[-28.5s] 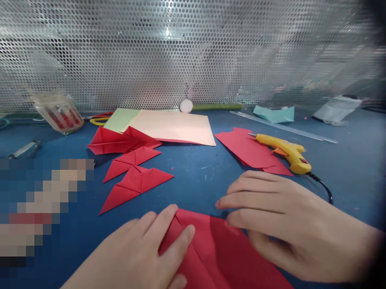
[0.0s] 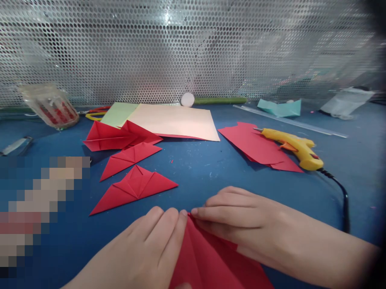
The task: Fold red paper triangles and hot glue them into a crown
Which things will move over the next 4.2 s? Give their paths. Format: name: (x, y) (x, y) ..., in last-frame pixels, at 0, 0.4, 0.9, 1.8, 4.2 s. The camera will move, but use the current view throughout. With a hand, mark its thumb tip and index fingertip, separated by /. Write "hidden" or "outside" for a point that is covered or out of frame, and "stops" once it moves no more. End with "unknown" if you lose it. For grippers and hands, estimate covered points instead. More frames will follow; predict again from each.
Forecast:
creased red paper sheet: (204, 263) (203, 264) (204, 263) (205, 264) (199, 283)
right hand: (222, 236)/(197, 236) (217, 233)/(193, 231) (219, 233)/(191, 231) (230, 232)/(201, 232) (211, 226)/(180, 221)

